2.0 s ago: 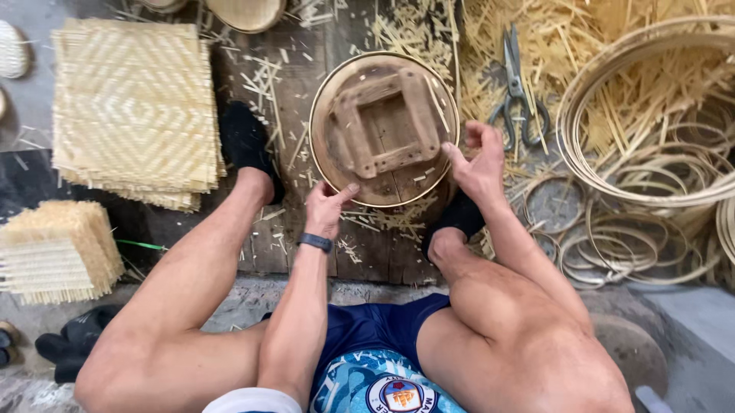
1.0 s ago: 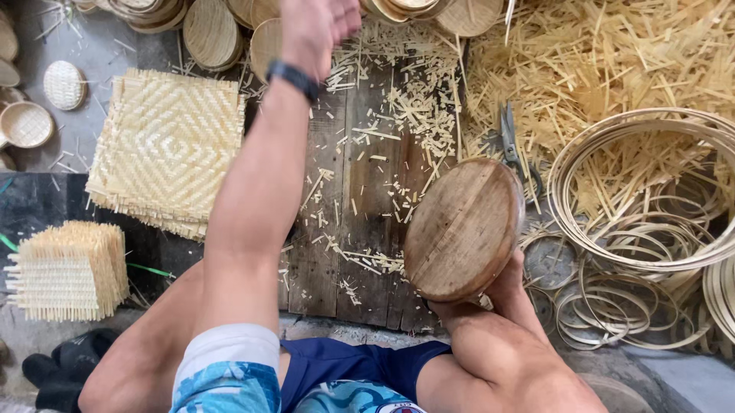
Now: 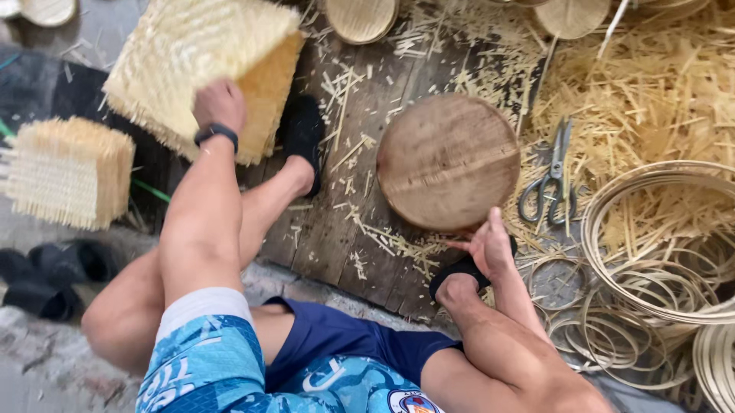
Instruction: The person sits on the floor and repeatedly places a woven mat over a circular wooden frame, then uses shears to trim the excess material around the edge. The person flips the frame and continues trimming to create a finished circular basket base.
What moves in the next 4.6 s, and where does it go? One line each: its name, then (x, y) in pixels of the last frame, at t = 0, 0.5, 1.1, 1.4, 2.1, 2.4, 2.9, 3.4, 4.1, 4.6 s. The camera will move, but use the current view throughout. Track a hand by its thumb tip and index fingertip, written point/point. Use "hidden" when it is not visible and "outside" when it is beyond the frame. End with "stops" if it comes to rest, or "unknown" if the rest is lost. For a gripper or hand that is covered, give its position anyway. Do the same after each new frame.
woven bamboo mat: (201, 63) (457, 135) (444, 156) (443, 153) (444, 160) (437, 157) (426, 151) (433, 185) stops
bamboo hoop: hidden hidden hidden hidden hidden hidden hidden (672, 228) (471, 202) (438, 169)
left hand: (230, 82)/(231, 90) (385, 205)/(404, 195) (371, 160)/(363, 156) (375, 160)/(364, 157) (379, 166)/(370, 158) (378, 165)/(370, 157) (369, 157)/(350, 142) (441, 147)/(449, 124) (341, 140)/(355, 168) (355, 135)/(358, 135)
right hand: (497, 209)/(472, 206) (550, 202)/(518, 188) (497, 194)/(518, 186) (433, 203)/(445, 168) (436, 208)/(446, 173) (523, 211)/(549, 191) (636, 272)/(639, 283) outside (632, 200)/(599, 225) (530, 188)/(535, 176)

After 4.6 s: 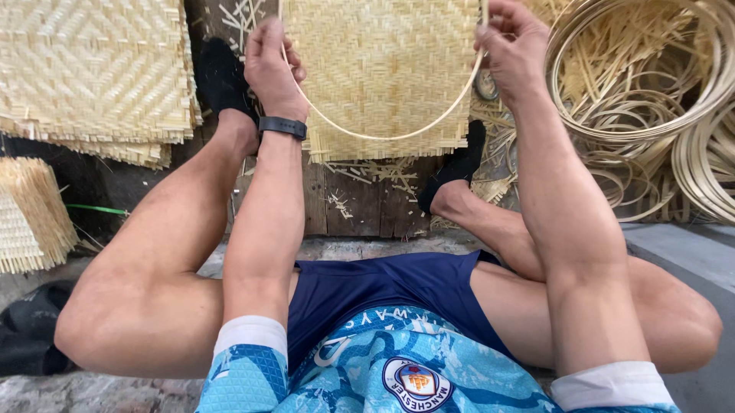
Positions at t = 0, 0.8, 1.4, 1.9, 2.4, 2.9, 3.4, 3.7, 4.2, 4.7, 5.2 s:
woven bamboo mat: (379, 63) (379, 63) (379, 63) (379, 63) (384, 23) (387, 27) (383, 41) (381, 39) (376, 50) (382, 48) (386, 66)
bamboo hoop: (381, 40) (379, 68) (382, 66) (377, 52) (384, 30) (386, 30) (383, 42) (381, 42) (376, 53) (382, 50) (385, 73)
left hand: (275, 27)/(279, 29) (302, 71)/(299, 62) (305, 73)/(301, 67) (326, 15)/(315, 4) outside outside outside outside (299, 6)/(307, 35) (305, 8)/(314, 45) (285, 38)/(278, 47)
right hand: (483, 29)/(484, 14) (451, 53)/(454, 47) (461, 57)/(461, 51) (435, 69)/(434, 46) (355, 115)/(347, 89) outside outside/(437, 23) outside outside (339, 136)/(330, 97) (469, 67)/(476, 61)

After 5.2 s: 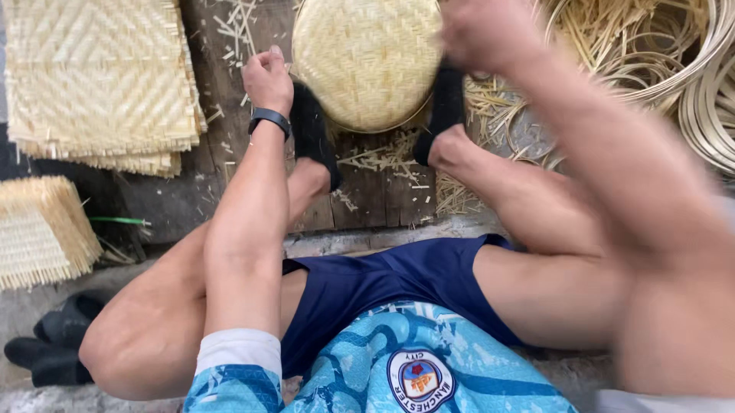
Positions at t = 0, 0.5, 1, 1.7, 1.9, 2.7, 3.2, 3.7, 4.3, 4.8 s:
round wooden frame: hidden hidden (382, 38) (378, 58) (374, 61) (372, 67) (388, 43) (387, 45) stops
woven bamboo mat: (367, 55) (358, 69) (383, 21) (383, 43) (381, 46) (380, 52) (395, 29) (393, 30) (388, 33) (390, 37)
bamboo hoop: (367, 62) (358, 72) (383, 27) (380, 51) (378, 53) (376, 57) (391, 33) (390, 35) stops
metal shears: (475, 31) (475, 31) (475, 31) (475, 31) (475, 31) (472, 71) (459, 97) (456, 79) (457, 56) (450, 45)
left hand: (276, 49)/(271, 60) (271, 71)/(291, 79) (274, 22)/(312, 27) (356, 92)/(333, 56) (355, 89)/(336, 51) (400, 38)/outside (433, 52)/(382, 20) (432, 56)/(385, 13) (425, 78)/(397, 16) (416, 94)/(407, 25)
right hand: (445, 45)/(450, 39) (434, 36)/(431, 45) (467, 7)/(444, 21) (390, 62)/(386, 18) (410, 52)/(411, 28) (465, 100)/(474, 90) (457, 111)/(470, 115) (465, 88)/(481, 82) (462, 62)/(484, 67) (461, 52)/(481, 39)

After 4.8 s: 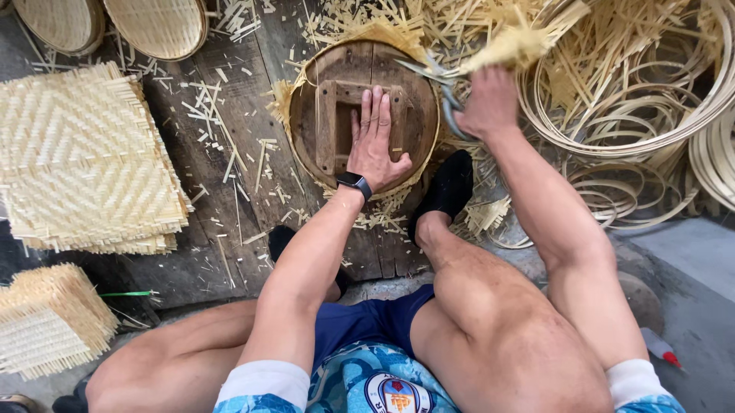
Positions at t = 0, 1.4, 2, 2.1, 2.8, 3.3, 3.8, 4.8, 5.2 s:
round wooden frame: (363, 119) (349, 128) (350, 132) (352, 134) (349, 137) (348, 135) (347, 133) (342, 129) (343, 129)
woven bamboo mat: (363, 117) (350, 128) (351, 132) (353, 134) (349, 138) (348, 135) (348, 133) (342, 129) (343, 129)
bamboo hoop: (363, 119) (350, 128) (351, 132) (353, 134) (349, 138) (348, 135) (348, 133) (342, 129) (343, 129)
metal shears: (446, 83) (438, 89) (439, 94) (441, 92) (423, 83) (419, 82) (416, 80) (429, 81) (421, 80)
left hand: (405, 158)/(383, 94) (400, 146)/(358, 109) (394, 172)/(367, 122) (394, 174)/(370, 123) (376, 190)/(372, 135) (401, 151)/(353, 102) (388, 170)/(365, 108) (397, 151)/(352, 117) (394, 168)/(360, 121)
right hand: (458, 95)/(482, 79) (465, 110)/(472, 86) (465, 100)/(473, 103) (461, 91)/(467, 91) (449, 95)/(460, 91) (457, 105)/(457, 85) (434, 86)/(454, 83) (449, 91)/(465, 92) (456, 80)/(462, 89)

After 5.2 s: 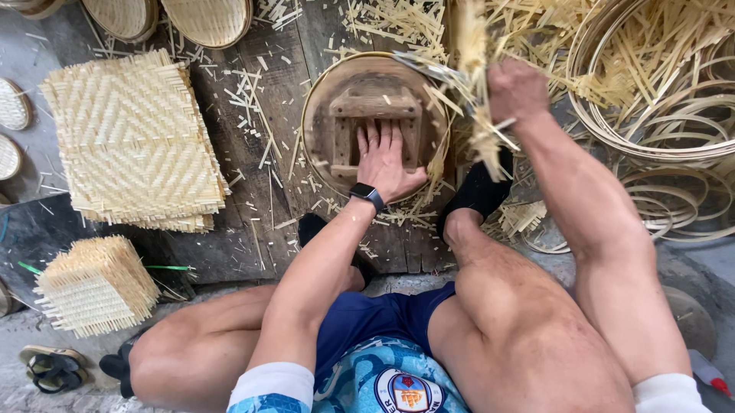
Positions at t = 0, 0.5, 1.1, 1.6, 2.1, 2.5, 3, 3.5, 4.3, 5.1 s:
round wooden frame: (374, 127) (378, 129) (375, 130) (383, 129) (383, 129) (383, 129) (388, 138) (384, 104) (405, 102) (445, 135)
woven bamboo mat: (374, 127) (378, 128) (377, 130) (382, 124) (384, 125) (384, 137) (388, 138) (384, 105) (363, 103) (209, 31)
bamboo hoop: (374, 127) (378, 128) (377, 130) (382, 124) (384, 125) (384, 137) (388, 138) (384, 105) (367, 102) (209, 31)
metal shears: (457, 78) (567, 86) outside (504, 76) stops
left hand: (423, 168)/(391, 119) (424, 174)/(396, 123) (421, 174)/(393, 128) (391, 36)/(379, 40) (393, 43)/(380, 47) (325, 108)/(319, 104) (325, 164)/(328, 174) (361, 171)/(362, 176) (337, 177)/(316, 140) (279, 86)/(244, 64)
right hand: (493, 78)/(500, 88) (561, 114)/(589, 111) outside/(583, 2) (464, 115)/(478, 101) (449, 113)/(458, 112) (473, 87)/(484, 75) (450, 163)/(459, 149) (456, 125)/(461, 128) (401, 154)/(398, 119) (502, 153)/(466, 125)

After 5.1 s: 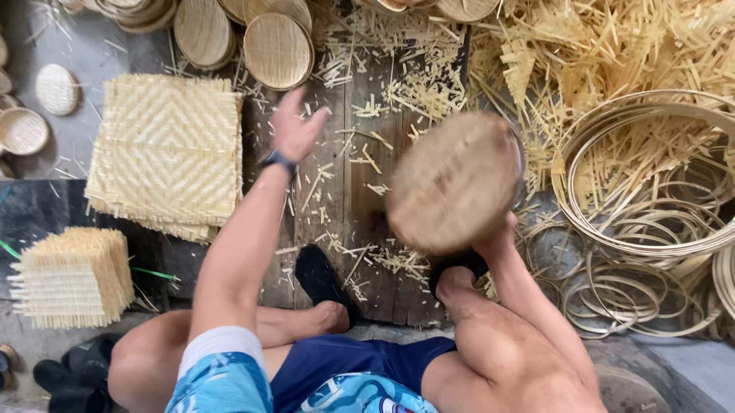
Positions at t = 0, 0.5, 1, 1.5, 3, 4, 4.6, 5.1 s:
round wooden frame: (454, 184) (438, 156) (409, 135) hidden hidden hidden hidden hidden
woven bamboo mat: (167, 149) (171, 146) (169, 144) (352, 124) (403, 136) (391, 132) (387, 123) (395, 143)
bamboo hoop: hidden hidden hidden hidden hidden (676, 167) (734, 195) hidden
left hand: (323, 111)/(298, 88) (237, 184)/(218, 181) (203, 196)/(199, 199) (328, 214)/(332, 192) (342, 157)/(329, 160) (335, 151)/(321, 142) (330, 142)/(312, 134) (359, 119)/(316, 69)
right hand: (501, 206)/(472, 179) (479, 195)/(465, 186) (442, 206)/(434, 214) (489, 178)/(464, 178) (397, 192)/(400, 149) (604, 227)/(612, 228) (709, 250)/(720, 258) unknown

